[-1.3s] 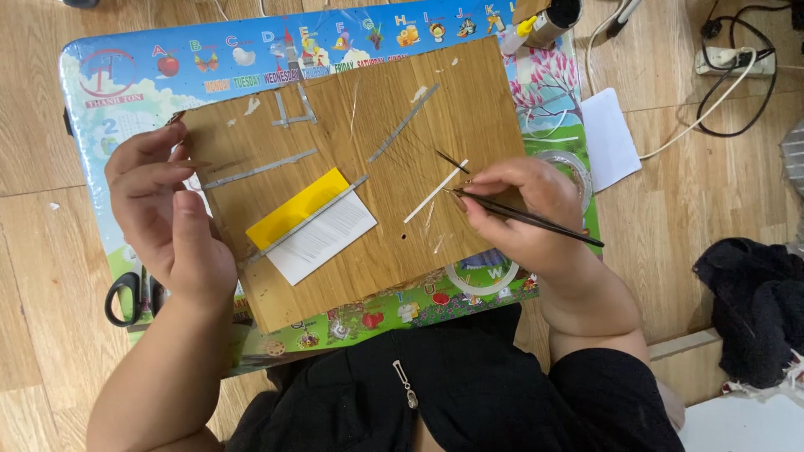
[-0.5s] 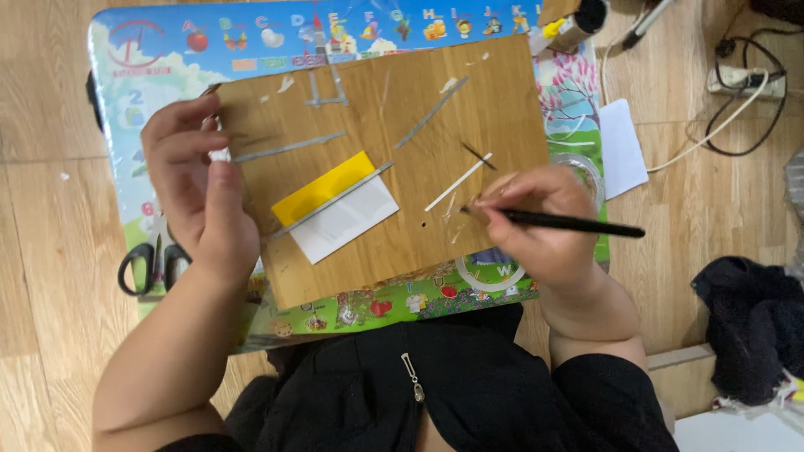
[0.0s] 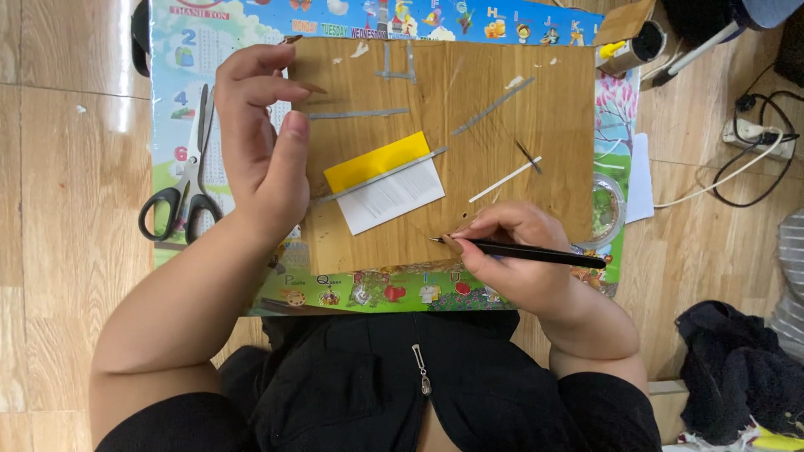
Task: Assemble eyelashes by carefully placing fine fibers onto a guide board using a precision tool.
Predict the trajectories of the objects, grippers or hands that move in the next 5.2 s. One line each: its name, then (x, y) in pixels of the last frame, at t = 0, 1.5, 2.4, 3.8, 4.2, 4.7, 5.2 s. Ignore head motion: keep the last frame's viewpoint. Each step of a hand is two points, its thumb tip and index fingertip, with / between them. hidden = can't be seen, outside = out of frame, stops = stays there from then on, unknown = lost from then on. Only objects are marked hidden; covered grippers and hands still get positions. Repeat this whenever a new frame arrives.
black tweezers: (525, 252) (595, 153) hidden (620, 188) (621, 190) (619, 192) (605, 202)
left hand: (293, 115)/(302, 98) (302, 105)/(306, 90) (279, 102)/(291, 87) (292, 92)/(296, 79) stops
right hand: (455, 241)/(471, 229) (541, 118)/(549, 107) (513, 127)/(548, 82) (563, 164)/(594, 163) (561, 163)/(592, 164) (564, 163)/(592, 164) (540, 177)/(576, 167)

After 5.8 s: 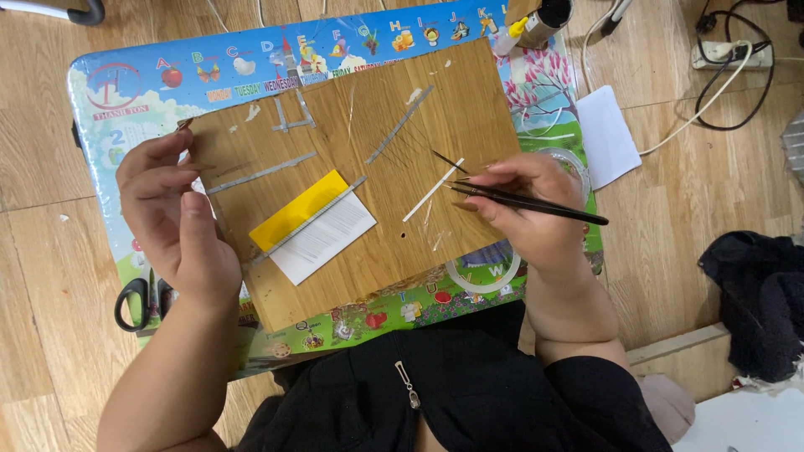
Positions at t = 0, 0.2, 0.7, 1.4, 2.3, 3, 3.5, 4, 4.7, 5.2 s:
black tweezers: (533, 203) (536, 202) (537, 204) (536, 206) (533, 207) (514, 219) (526, 224) stops
right hand: (468, 202)/(493, 171) (473, 195)/(498, 165) (475, 192)/(499, 168) (474, 193)/(499, 175) (469, 191)/(491, 176) (454, 206)/(471, 190) (465, 212)/(486, 192) (462, 209)/(476, 200) stops

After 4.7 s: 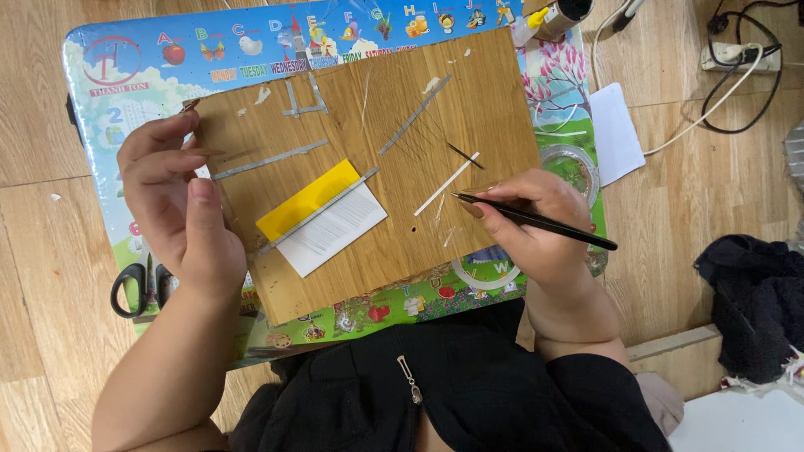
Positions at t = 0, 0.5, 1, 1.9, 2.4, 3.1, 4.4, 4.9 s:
black tweezers: (536, 220) (535, 220) (524, 229) (490, 259) (487, 254) (571, 117) (516, 236) (474, 303)
left hand: (195, 181)/(199, 164) (195, 181)/(197, 164) (193, 181)/(197, 164) (207, 172)/(211, 154) (209, 173)/(217, 153) (221, 160)/(226, 146) (228, 195)/(236, 170) (376, 289)/(370, 294)
right hand: (470, 203)/(487, 196) (470, 204)/(488, 194) (466, 206)/(483, 197) (423, 254)/(436, 245) (420, 249)/(433, 239) (493, 101)/(514, 97) (434, 257)/(458, 234) (412, 335)/(422, 296)

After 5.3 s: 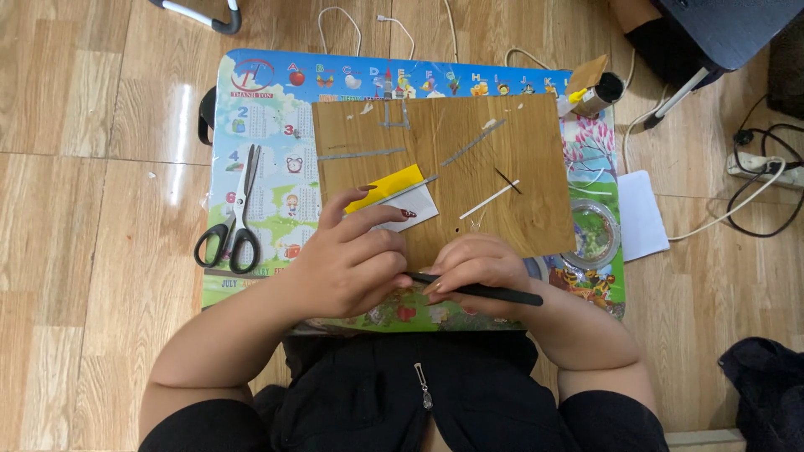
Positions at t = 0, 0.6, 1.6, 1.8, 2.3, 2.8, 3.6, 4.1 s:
black tweezers: (477, 290) (472, 274) (514, 202) (508, 203) (518, 205) (495, 247) (432, 270) (427, 269)
left hand: (414, 280)/(400, 268) (400, 266)/(404, 261) (363, 243)/(372, 243) (361, 245)/(370, 245) (363, 248)/(372, 247) (305, 191)/(290, 167) (329, 191)/(302, 137) (330, 193)/(304, 143)
right hand: (437, 301)/(437, 291) (434, 299)/(437, 284) (473, 189)/(493, 174) (468, 188)/(487, 173) (483, 184)/(498, 179) (449, 231)/(465, 227) (401, 254)/(406, 247) (398, 255)/(404, 248)

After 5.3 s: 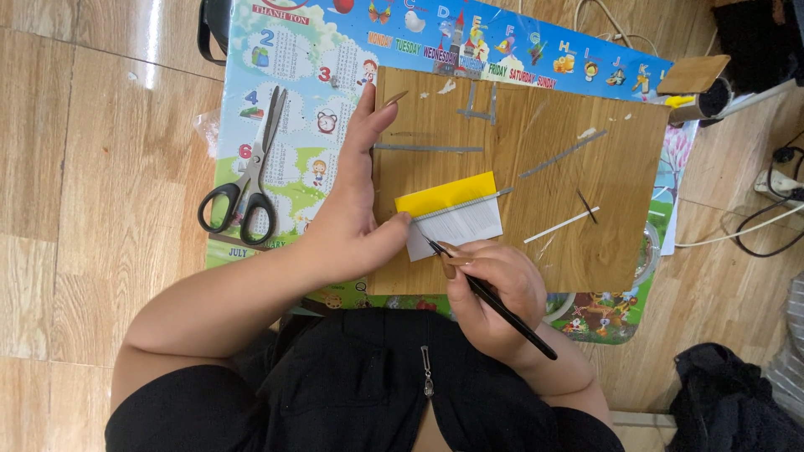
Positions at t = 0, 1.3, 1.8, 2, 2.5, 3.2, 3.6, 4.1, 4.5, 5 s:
black tweezers: (492, 300) (496, 315) (521, 273) (670, 235) (647, 188) (652, 216) (561, 220) (552, 227) stops
wooden guide board with lash card: (513, 187) (524, 181) (539, 159) (549, 160) (553, 156) (544, 159) stops
left hand: (398, 215)/(396, 113) (426, 178)/(390, 90) (448, 148)/(402, 44) (455, 93)/outside (441, 31)/outside (443, 37)/outside (452, 42)/outside (455, 50)/outside (455, 52)/outside (464, 155)/(481, 18)
right hand: (457, 274)/(467, 266) (452, 299)/(471, 287) (473, 255)/(481, 245) (617, 177)/(659, 181) (600, 150)/(634, 134) (588, 176)/(634, 163) (494, 195)/(534, 177) (488, 205)/(527, 183) stops

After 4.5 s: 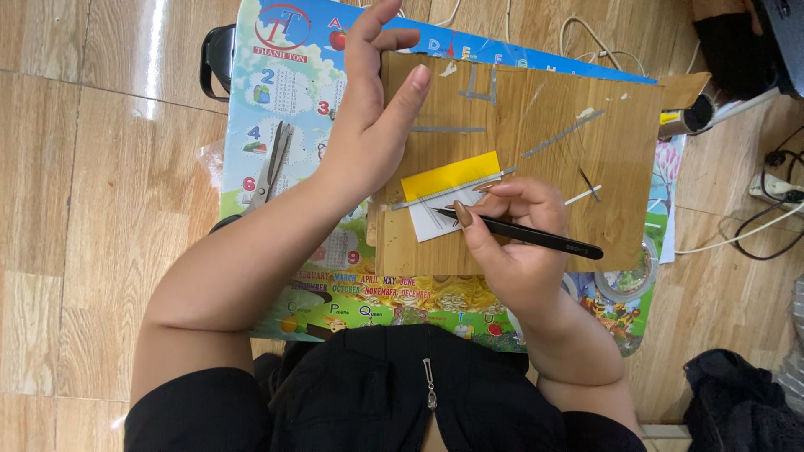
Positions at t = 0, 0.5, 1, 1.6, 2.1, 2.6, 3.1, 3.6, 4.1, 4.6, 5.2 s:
black tweezers: (521, 234) (520, 234) (518, 234) (517, 234) (650, 219) (636, 175) (583, 215) (531, 204) stops
left hand: (421, 75)/(397, 7) (436, 169)/(440, 46) (415, 195)/(455, 77) (411, 194)/(452, 76) (419, 190)/(453, 72) (418, 181)/(456, 70) (417, 170)/(456, 70) (417, 176)/(451, 74) (417, 178)/(451, 76) stops
right hand: (467, 217)/(497, 193) (464, 217)/(493, 196) (463, 218)/(490, 194) (459, 217)/(490, 193) (586, 173)/(663, 147) (581, 149)/(638, 99) (503, 197)/(560, 148) (462, 199)/(505, 142) stops

